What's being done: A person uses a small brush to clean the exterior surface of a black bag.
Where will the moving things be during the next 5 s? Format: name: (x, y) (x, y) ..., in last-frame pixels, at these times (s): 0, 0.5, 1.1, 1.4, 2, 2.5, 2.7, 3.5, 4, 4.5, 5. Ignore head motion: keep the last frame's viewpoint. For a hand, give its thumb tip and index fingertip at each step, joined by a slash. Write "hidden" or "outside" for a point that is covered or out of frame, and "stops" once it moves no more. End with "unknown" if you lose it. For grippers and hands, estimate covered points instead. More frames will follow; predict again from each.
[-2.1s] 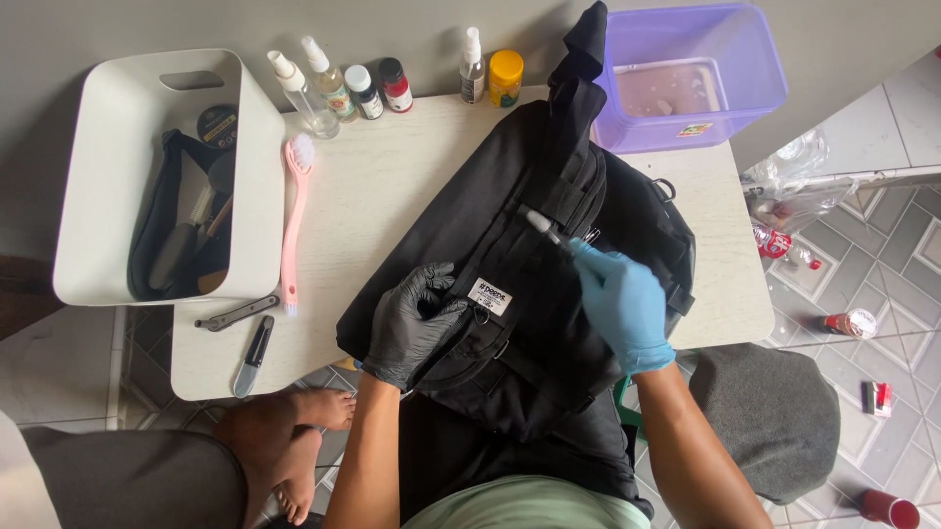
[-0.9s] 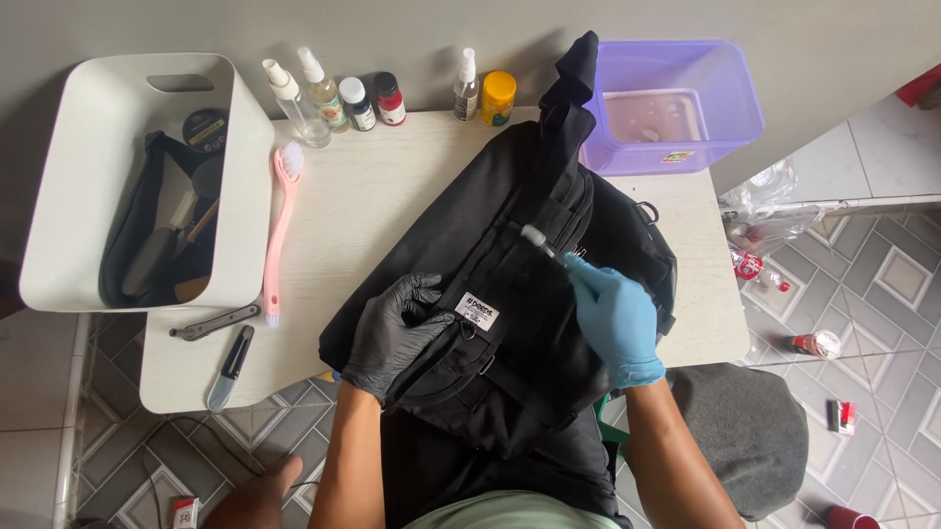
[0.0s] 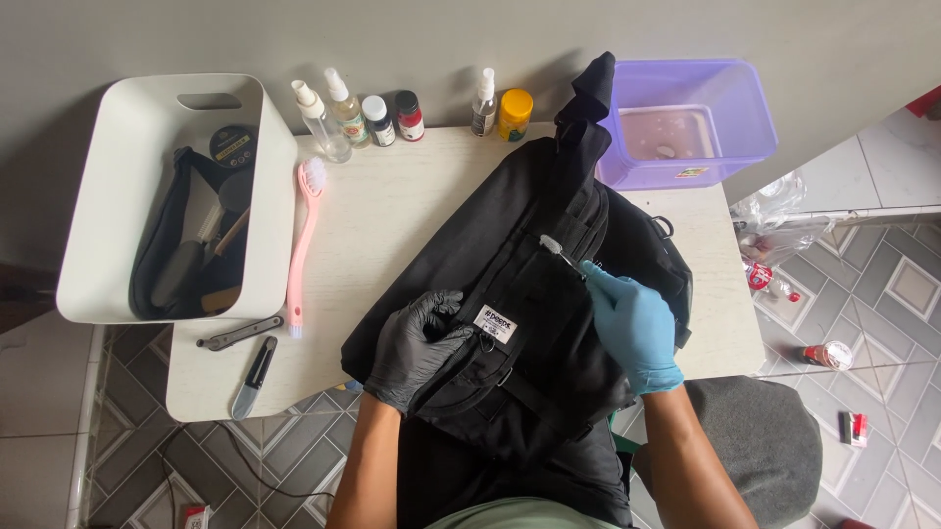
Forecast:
small toothbrush with white head: (566, 259) (526, 289) (537, 294) (536, 310) (554, 280) (538, 298) (511, 331) (552, 286) (561, 268) (514, 332) (539, 291)
right hand: (574, 303)/(567, 282) (548, 311)/(535, 291) (561, 331)/(544, 304) (557, 334)/(544, 307) (561, 322)/(552, 296) (554, 334)/(542, 306) (541, 340)/(527, 314) (571, 316)/(560, 291) (567, 308)/(558, 289) (545, 335)/(529, 310) (562, 317)/(549, 291)

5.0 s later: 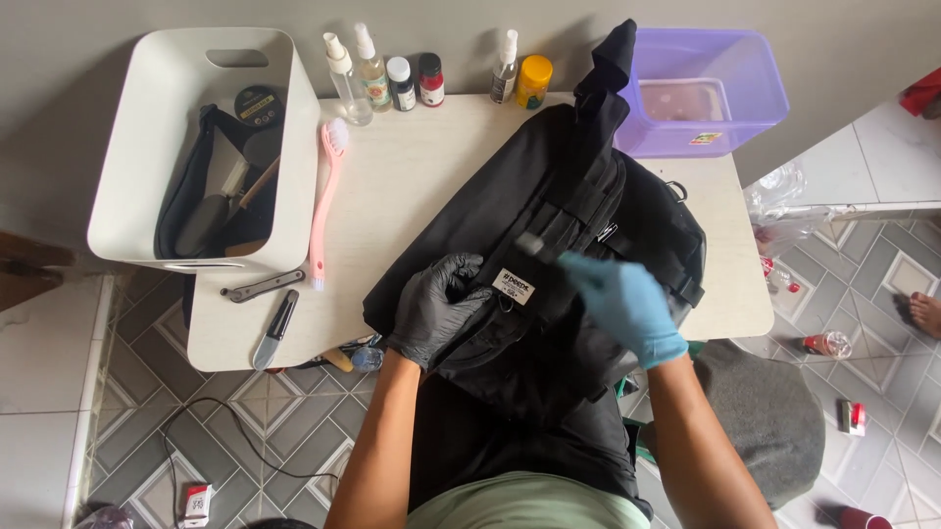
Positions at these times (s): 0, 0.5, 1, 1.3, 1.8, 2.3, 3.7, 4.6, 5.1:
small toothbrush with white head: (550, 256) (573, 228) (526, 284) (528, 285) (543, 271) (580, 230) (539, 280) (551, 271) (540, 324)
left hand: (487, 293)/(481, 264) (488, 293)/(480, 265) (487, 292)/(482, 264) (486, 292)/(480, 265) (488, 292)/(481, 265) (489, 293)/(481, 266) (464, 329)/(468, 292) (443, 406)/(422, 367) (519, 331)/(491, 291)
right hand: (572, 280)/(560, 257) (574, 266)/(567, 247) (557, 292)/(546, 267) (558, 294)/(545, 271) (569, 287)/(558, 267) (587, 271)/(582, 248) (565, 307)/(553, 278) (578, 311)/(563, 286) (577, 343)/(563, 318)

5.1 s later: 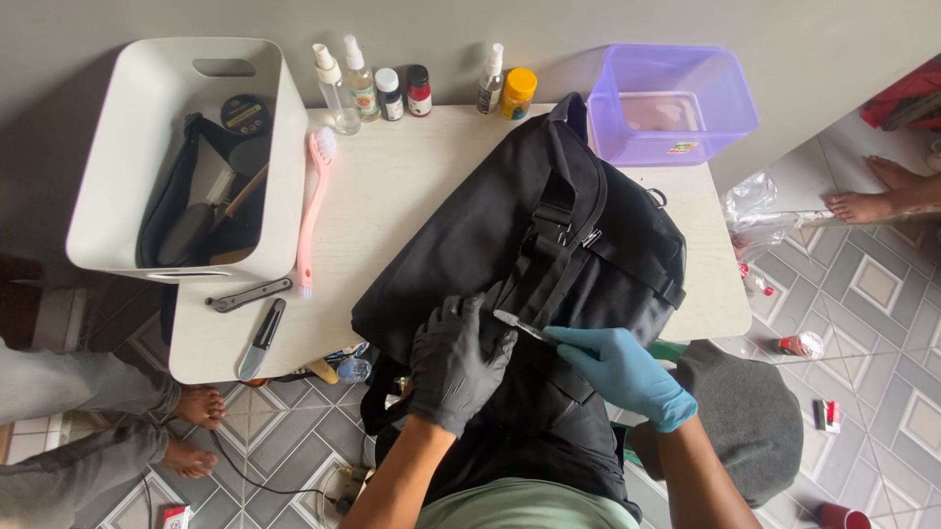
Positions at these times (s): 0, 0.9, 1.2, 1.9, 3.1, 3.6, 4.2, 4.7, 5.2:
small toothbrush with white head: (529, 329) (531, 325) (545, 320) (573, 314) (524, 219) (583, 135) (577, 147) (535, 190) (524, 186)
left hand: (509, 337)/(481, 298) (495, 329)/(494, 309) (496, 332)/(492, 308) (484, 362)/(482, 338) unknown
right hand: (566, 347)/(552, 323) (557, 351)/(546, 328) (572, 349)/(562, 326) (601, 348)/(586, 329) (513, 251)/(516, 257) (562, 163)/(574, 169) (573, 181)/(591, 170) (555, 208)/(548, 191) (532, 215)/(541, 200)

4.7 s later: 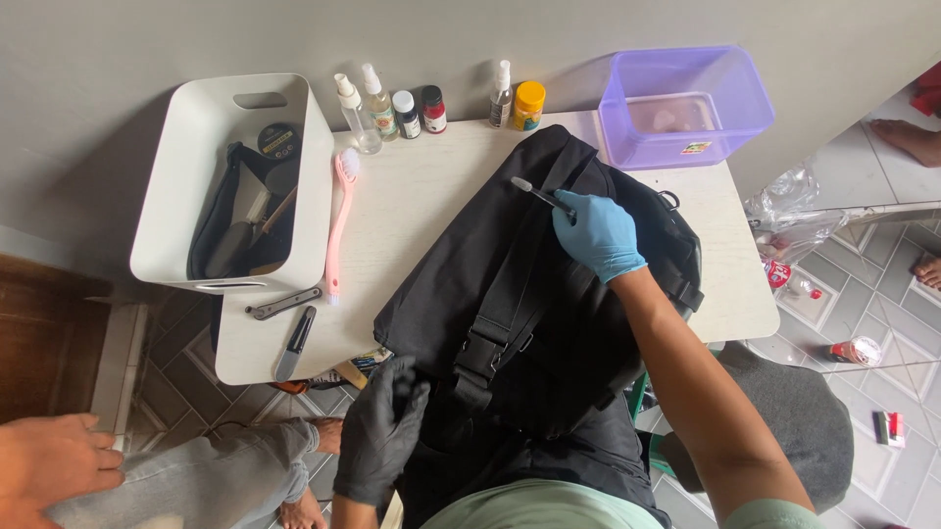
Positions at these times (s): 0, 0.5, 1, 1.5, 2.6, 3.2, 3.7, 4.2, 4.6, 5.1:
small toothbrush with white head: (544, 197) (534, 194) (525, 178) (522, 216) (644, 107) (654, 117) (495, 284) (541, 243) (477, 292) (542, 247)
left hand: (430, 392)/(417, 363) (522, 346)/(514, 297) (515, 345)/(521, 300) (507, 356)/(518, 302) (454, 324)/(471, 291) (454, 323)/(453, 290) (461, 324)/(458, 275) (457, 325)/(455, 272) stops
right hand: (563, 213)/(556, 197) (543, 222)/(552, 207) (548, 190)/(549, 176) (551, 233)/(544, 207) (650, 139)/(652, 118) (664, 111)/(671, 118) (534, 287)/(526, 266) (554, 280)/(538, 261) (511, 293)/(507, 285) (551, 283)/(537, 264)

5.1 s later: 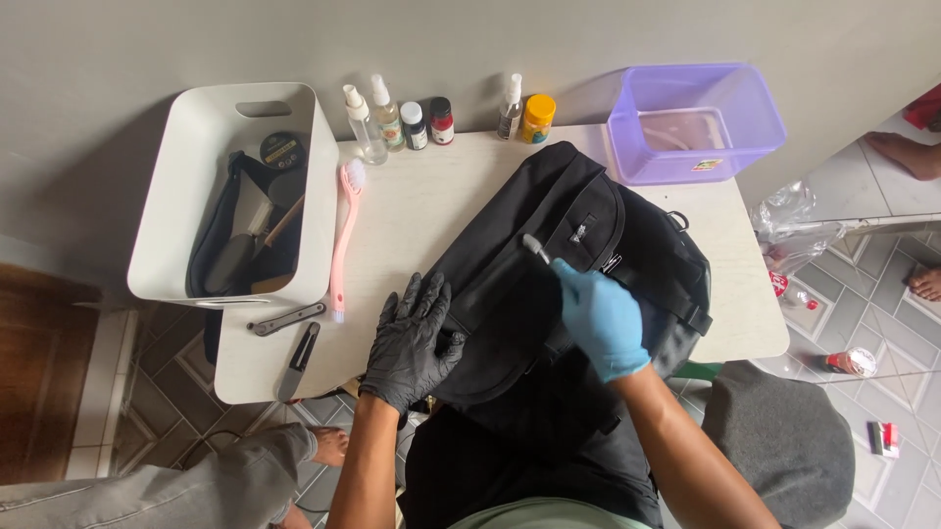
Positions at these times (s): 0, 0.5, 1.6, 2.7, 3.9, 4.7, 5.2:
small toothbrush with white head: (547, 259) (505, 312) (527, 268) (704, 99) (591, 218) (563, 234) (589, 187)
right hand: (556, 296)/(542, 276) (536, 332)/(517, 312) (556, 283)/(542, 266) (727, 118)/(716, 105) (603, 246)/(592, 230) (586, 244)/(576, 228) (622, 207)/(612, 189)

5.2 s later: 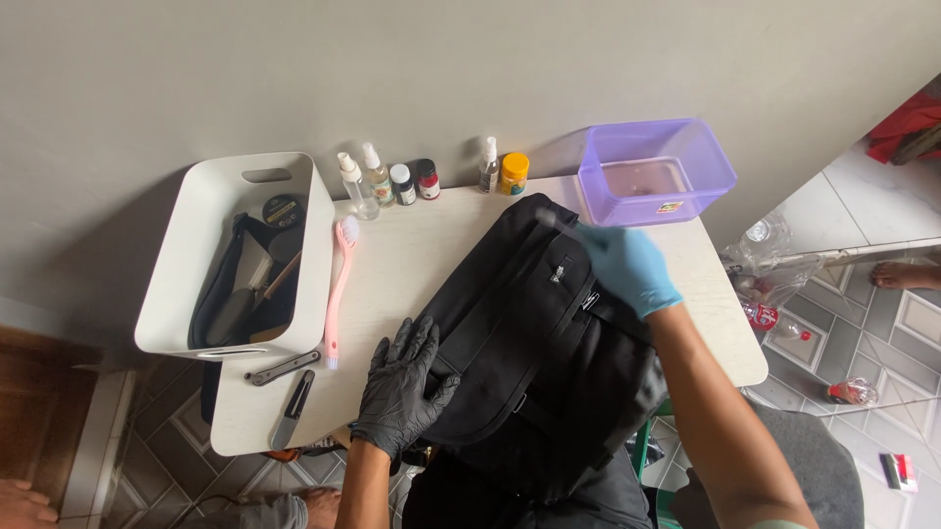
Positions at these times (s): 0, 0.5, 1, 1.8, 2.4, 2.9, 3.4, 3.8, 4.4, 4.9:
small toothbrush with white head: (563, 226) (626, 178) (544, 274) (543, 259) (529, 282) (556, 267) (558, 268) (550, 277) (651, 154) (571, 231)
right hand: (594, 243)/(584, 227) (642, 175)/(650, 180) (575, 276)/(567, 261) (564, 274)/(552, 262) (560, 284)/(551, 272) (575, 289)/(564, 274) (570, 305)/(561, 289) (569, 298)/(556, 282) (673, 164)/(665, 162) (601, 247)/(593, 231)

